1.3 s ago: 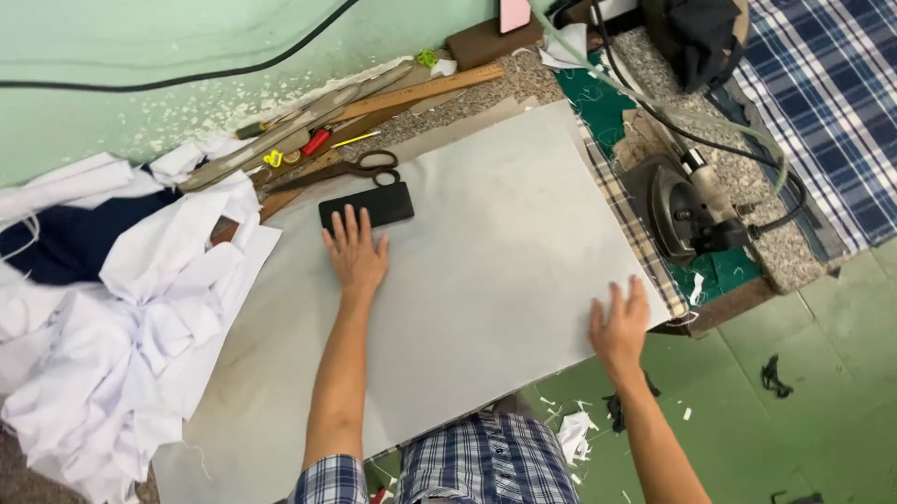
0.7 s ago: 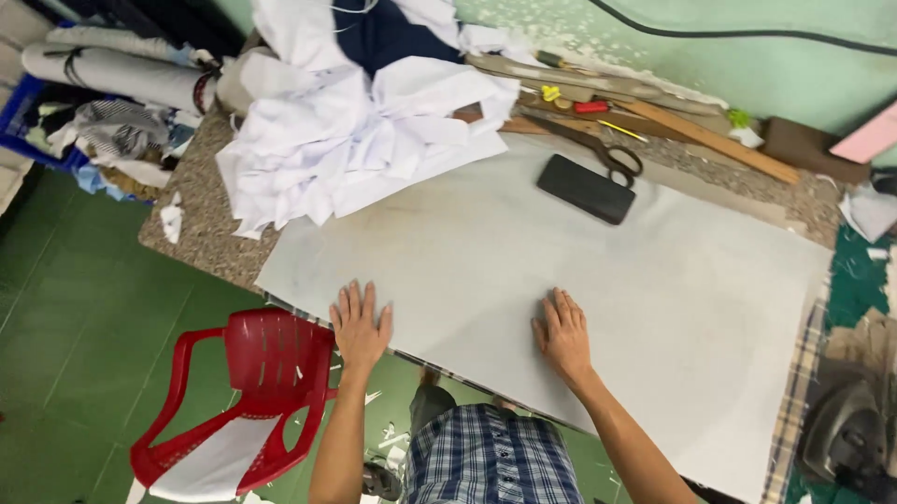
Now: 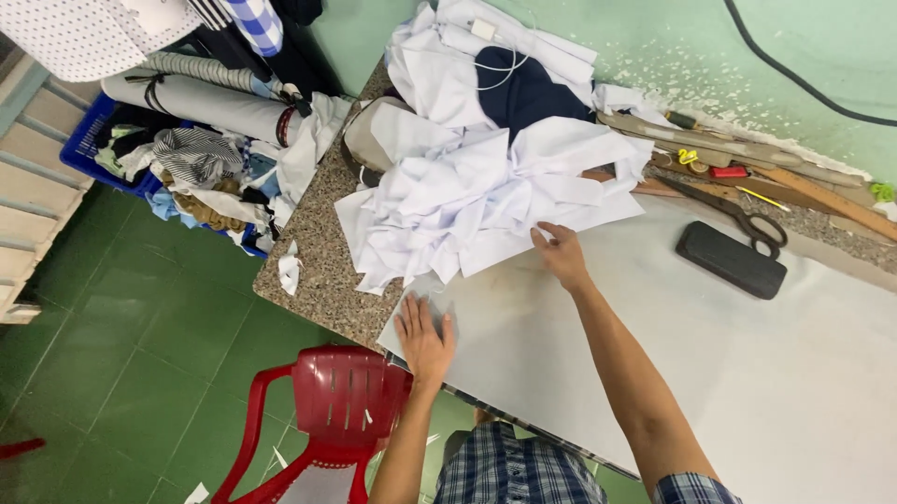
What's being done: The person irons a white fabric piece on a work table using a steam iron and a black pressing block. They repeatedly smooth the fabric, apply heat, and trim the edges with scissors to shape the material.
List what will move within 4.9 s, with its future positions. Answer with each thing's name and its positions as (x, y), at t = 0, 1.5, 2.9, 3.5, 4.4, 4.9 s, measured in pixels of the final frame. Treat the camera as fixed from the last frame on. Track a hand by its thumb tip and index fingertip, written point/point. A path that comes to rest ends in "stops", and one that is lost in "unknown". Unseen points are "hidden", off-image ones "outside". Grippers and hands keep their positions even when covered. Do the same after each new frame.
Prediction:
white fabric piece: (505, 224) (716, 337) outside hidden hidden hidden
crumpled white fabric bunch: hidden hidden (540, 174) (478, 298) (474, 296) (483, 290)
left hand: (446, 315)/(423, 298) (565, 357)/(555, 325) (499, 337)/(477, 317) (465, 336)/(462, 331) (470, 341)/(448, 315) (474, 331)/(475, 288)
right hand: (528, 226)/(538, 222) (732, 369)/(761, 359) (880, 262)/(887, 239) (495, 242)/(499, 208) (526, 228)/(536, 207) (653, 170)/(649, 167)

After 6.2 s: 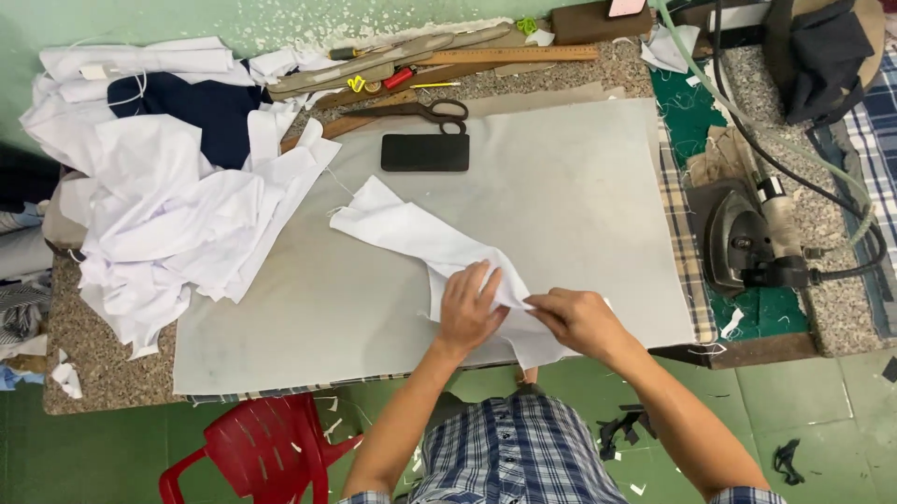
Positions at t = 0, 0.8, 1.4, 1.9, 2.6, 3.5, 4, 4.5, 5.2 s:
black pressing block: (425, 153) (425, 153) (425, 153) (425, 153) (425, 153) (425, 153) (425, 153) (452, 185) (586, 249)
white fabric shirt panel: (448, 259) (465, 365) (468, 293) (458, 288) (454, 273) stops
left hand: (506, 295)/(493, 270) (278, 389)/(285, 380) (312, 280)/(296, 254) (359, 323)/(330, 308) (337, 247)/(314, 229) (377, 246)/(363, 220) (398, 173)/(400, 134) (439, 214)/(437, 179) (574, 273)/(579, 241)
right hand: (533, 308)/(527, 300) (638, 387)/(648, 388) (605, 231)/(610, 215) (572, 261)/(583, 236) (559, 224)/(582, 204) (555, 267)/(572, 250) (658, 345)/(691, 347) (717, 320)/(740, 312) (748, 203)/(770, 198)

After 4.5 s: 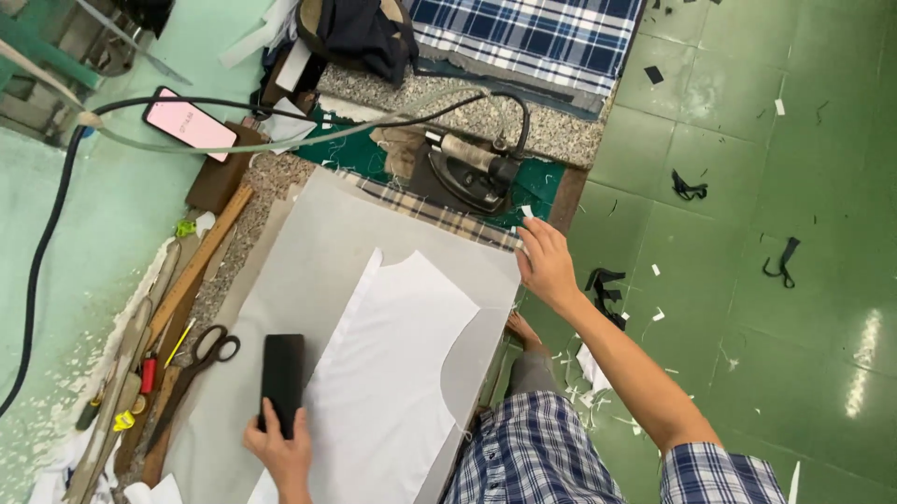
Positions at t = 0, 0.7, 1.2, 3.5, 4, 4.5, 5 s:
black pressing block: (282, 384) (409, 302) (327, 439) (295, 304) (351, 295) (347, 400) outside
steam iron: (469, 174) (466, 165) (410, 309) (462, 178) (462, 178) (462, 171) (363, 443)
left hand: (302, 409)/(266, 397) (425, 322)/(399, 302) (353, 443)/(323, 448) (224, 253)/(218, 246) (366, 312)/(343, 306) (376, 387)/(349, 379) outside
right hand: (516, 247)/(518, 229) (443, 162)/(452, 138) (390, 331)/(388, 305) unknown

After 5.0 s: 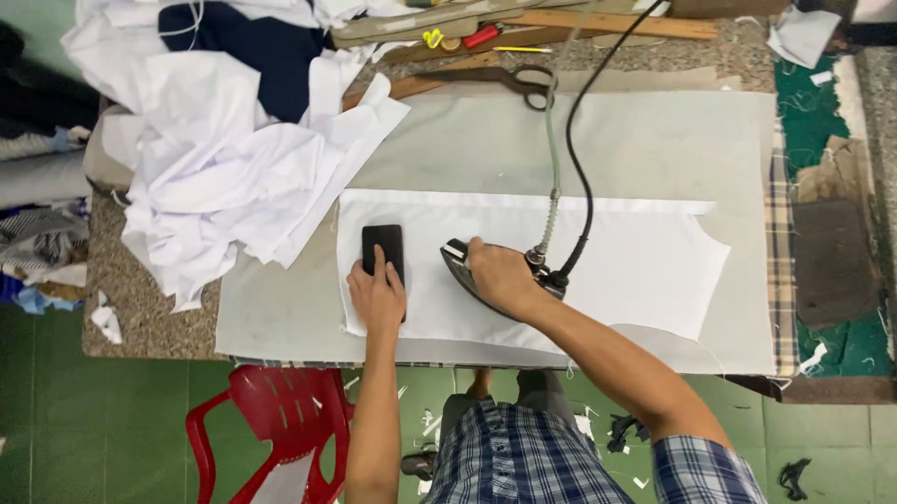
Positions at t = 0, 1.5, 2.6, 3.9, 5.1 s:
black pressing block: (383, 266) (682, 292) (682, 292) (682, 292) hidden
steam iron: (498, 280) (549, 282) (531, 332) (444, 315) (383, 320)
left hand: (387, 265)/(377, 247) (450, 304)/(425, 287) (433, 333)/(406, 308) (341, 340)/(336, 346) (646, 289)/(647, 278)
right hand: (483, 263)/(485, 259) (538, 290)/(539, 274) (498, 347)/(502, 310) (405, 336)/(419, 311) (346, 349)/(348, 321)

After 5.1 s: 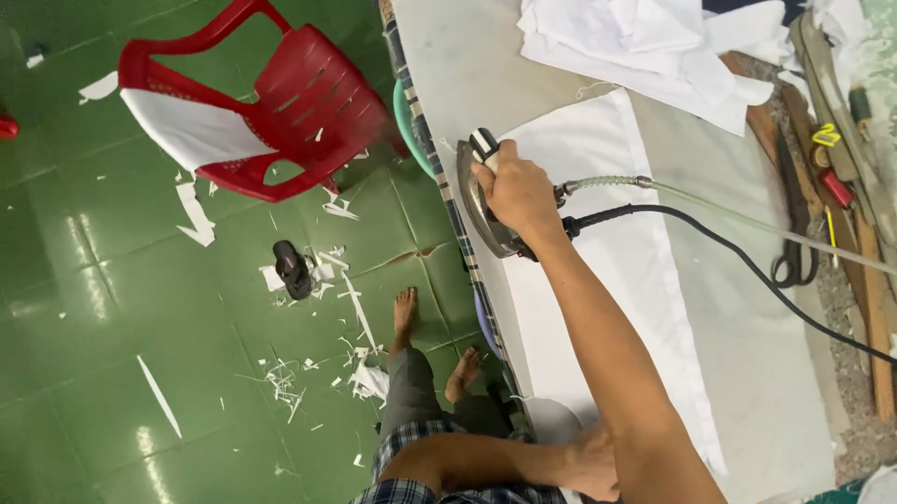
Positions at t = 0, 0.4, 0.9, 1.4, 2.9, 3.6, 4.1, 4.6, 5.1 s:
black pressing block: hidden (609, 446) (559, 292) (547, 284) (530, 144) (583, 295) (583, 300) (580, 298) (573, 299)
steam iron: (502, 196) (499, 193) (489, 175) (469, 149) (577, 272) (581, 408) (578, 430) (573, 428) (559, 452)
left hand: (637, 452)/(651, 450) (649, 451)/(666, 452) (549, 311)/(573, 309) (547, 314)/(575, 286) (521, 176)/(538, 141) (559, 301)/(597, 302) (556, 303)/(598, 307) (552, 301)/(595, 304) (543, 302)/(581, 306)
right hand: (477, 170)/(501, 159) (475, 166)/(506, 167) (460, 146)/(491, 148) (438, 122)/(471, 119) (553, 234)/(578, 254) (616, 403)/(594, 423) (614, 430)/(590, 447) (608, 430)/(586, 447) (586, 447)/(568, 468)

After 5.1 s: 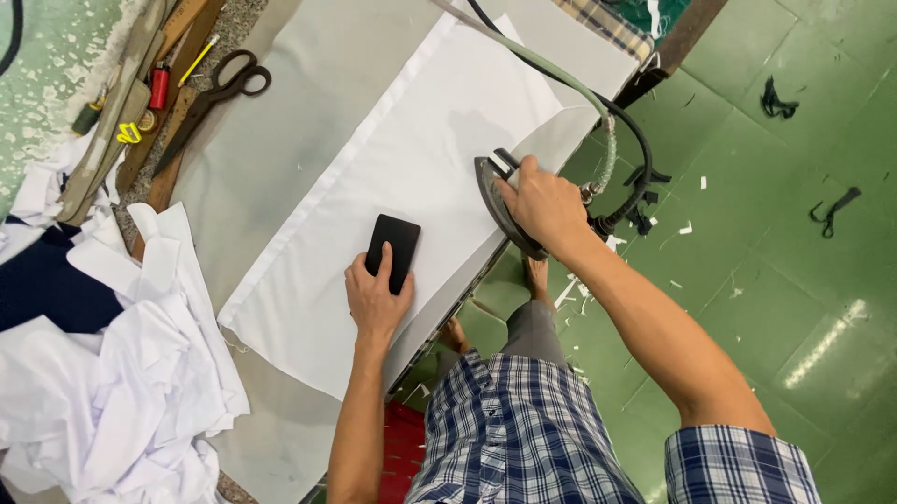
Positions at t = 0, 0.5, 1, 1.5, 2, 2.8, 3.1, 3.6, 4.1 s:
black pressing block: (391, 255) (441, 149) (346, 292) (363, 299) (374, 304) stops
steam iron: (519, 206) (630, 143) (417, 163) (443, 239) (440, 256) (449, 239) (458, 211) (464, 190) (462, 188)
left hand: (411, 272)/(392, 244) (464, 162)/(441, 137) (372, 287)/(338, 284) (378, 302)/(354, 308) (512, 209)/(494, 220) (521, 193)/(496, 204) (562, 78)/(524, 96) (570, 72)/(530, 91) (512, 268)/(489, 282)
right hand: (500, 188)/(529, 187) (598, 145)/(621, 117) (404, 207)/(398, 181) (461, 287)/(450, 264) (453, 297)/(436, 281) (462, 281)/(443, 263) (480, 252)/(459, 236) (495, 228)/(466, 216) (492, 226)/(465, 215)

